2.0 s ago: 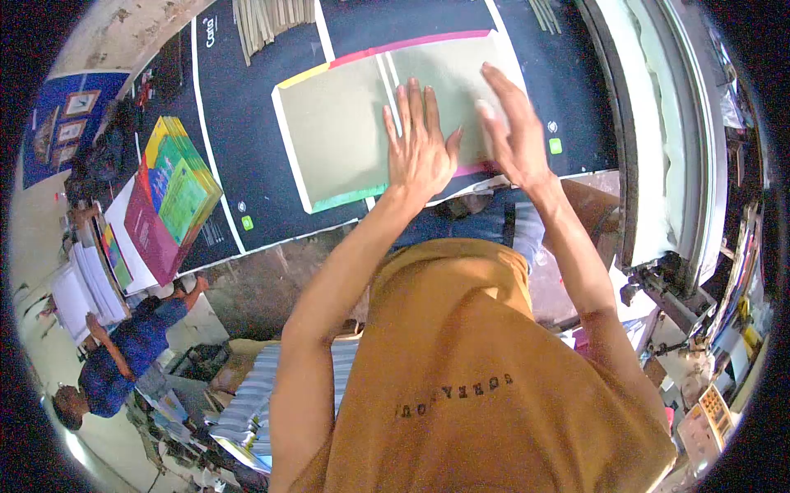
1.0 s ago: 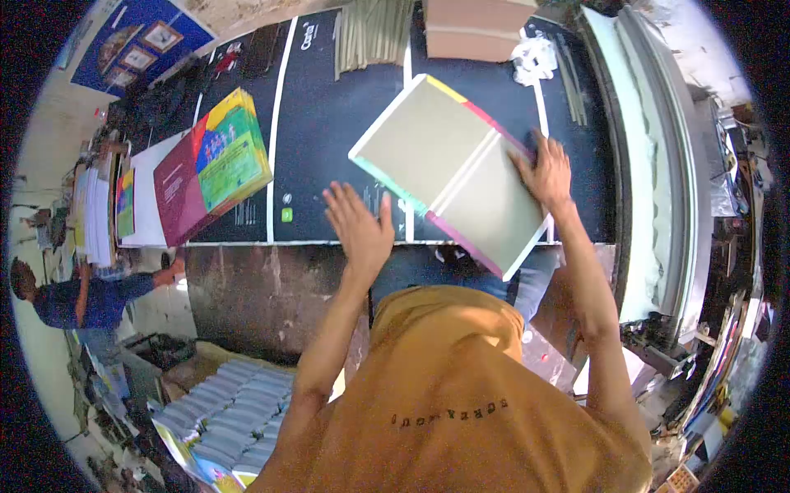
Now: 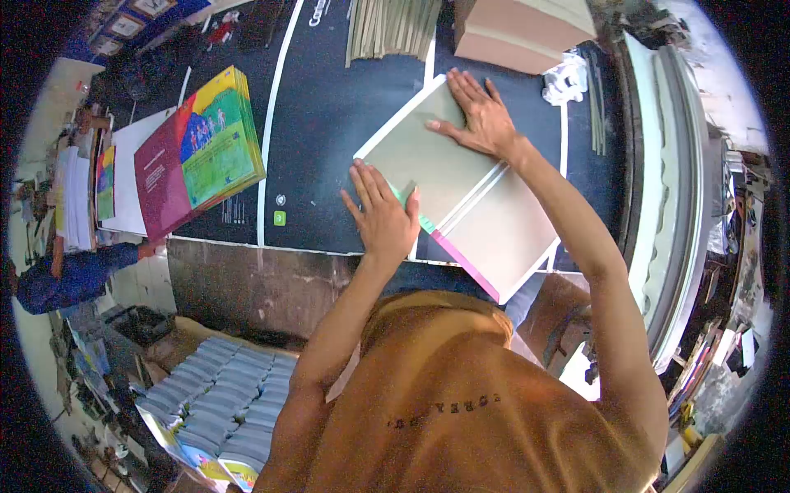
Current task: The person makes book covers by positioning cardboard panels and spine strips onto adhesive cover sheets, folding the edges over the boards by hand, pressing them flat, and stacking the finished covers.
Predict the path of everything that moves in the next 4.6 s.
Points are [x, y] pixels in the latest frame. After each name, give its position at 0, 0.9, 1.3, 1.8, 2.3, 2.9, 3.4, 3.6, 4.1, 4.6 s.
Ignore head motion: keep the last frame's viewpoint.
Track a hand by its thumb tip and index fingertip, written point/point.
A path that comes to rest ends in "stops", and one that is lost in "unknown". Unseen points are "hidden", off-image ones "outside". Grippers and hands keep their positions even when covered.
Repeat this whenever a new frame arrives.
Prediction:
colourful book cover with grey cardboard panels: [464, 194] [468, 185] [474, 200] [468, 201] [468, 200] [484, 205] [480, 210] stops
left hand: [415, 192]/[368, 168] [361, 165]/[358, 168] [366, 169]/[359, 163] [343, 164]/[363, 154] [358, 153]/[371, 148] [461, 142]/[433, 122] [451, 141]/[429, 122] [453, 155]/[430, 129] [439, 169]/[412, 141] [433, 169]/[410, 149]
right hand: [434, 128]/[455, 75] [455, 104]/[456, 79] [449, 114]/[464, 87] [451, 115]/[467, 86] [451, 115]/[468, 86] [455, 130]/[469, 67] [461, 136]/[453, 110] [458, 130]/[451, 97] [459, 130]/[452, 98] [434, 153]/[431, 115]

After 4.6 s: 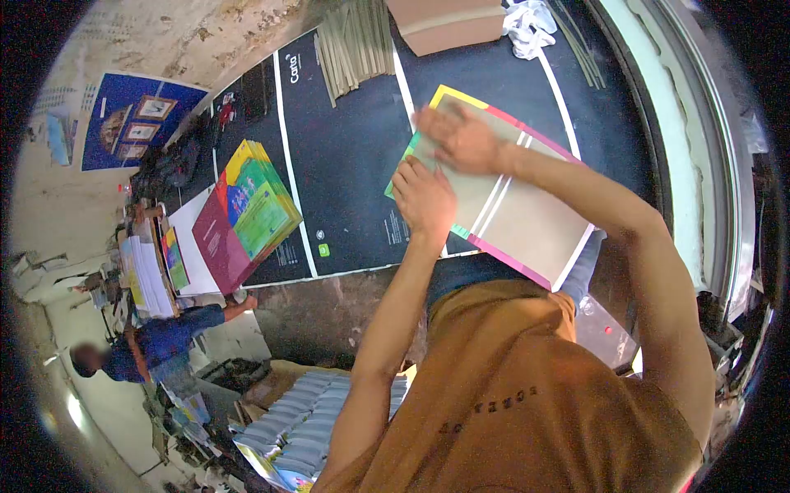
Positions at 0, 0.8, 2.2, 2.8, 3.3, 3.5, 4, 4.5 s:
colourful book cover with grey cardboard panels: [491, 192] [494, 193] [493, 190] [469, 216] [467, 210] [470, 209] [477, 208] [477, 207]
left hand: [437, 168]/[409, 157] [444, 169]/[408, 150] [506, 120]/[492, 105] [431, 246]/[411, 251] [418, 176]/[369, 165] [419, 178]/[372, 162] [385, 162]/[371, 160] [384, 159]/[372, 157]
right hand: [432, 153]/[415, 120] [434, 135]/[431, 95] [499, 258]/[529, 208] [454, 198]/[464, 155] [464, 140]/[489, 97] [463, 143]/[484, 95] [483, 117]/[486, 100] [475, 120]/[486, 97]

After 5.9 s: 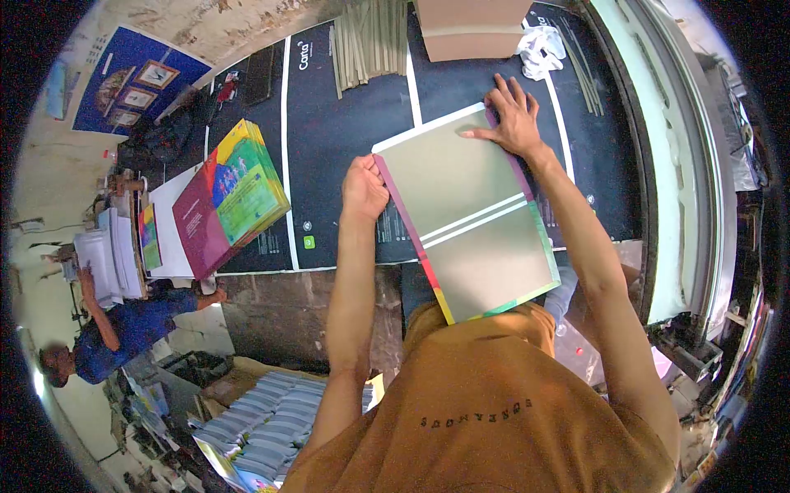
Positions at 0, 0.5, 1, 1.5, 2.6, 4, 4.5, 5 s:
colourful book cover with grey cardboard panels: [469, 214] [471, 215] [471, 221] [471, 221] [467, 222] [476, 220] [477, 221] [488, 169]
left hand: [365, 155]/[383, 148] [450, 127]/[436, 120] [459, 156]/[442, 126] [450, 164]/[428, 139] [430, 176]/[412, 149] [425, 120]/[403, 96] [424, 122]/[421, 112] [389, 88]/[389, 82]
right hand: [467, 135]/[489, 97] [468, 138]/[491, 88] [466, 145]/[467, 117] [458, 144]/[467, 106] [434, 148]/[447, 112] [489, 151]/[490, 141] [570, 280]/[560, 274] [620, 199]/[605, 210]

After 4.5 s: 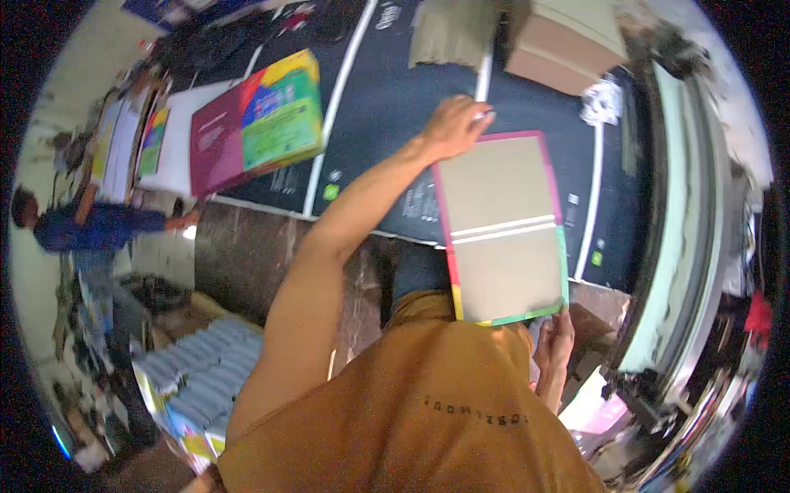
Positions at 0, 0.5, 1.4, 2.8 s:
colourful book cover with grey cardboard panels: [502, 227] [538, 183] [495, 179] [503, 182]
left hand: [489, 120]/[486, 111] [477, 77]/[473, 73] [459, 186]/[447, 152] [455, 176]/[446, 148]
right hand: [564, 309]/[556, 301] [636, 249]/[620, 254] [467, 171]/[490, 141] [462, 269]/[490, 236]

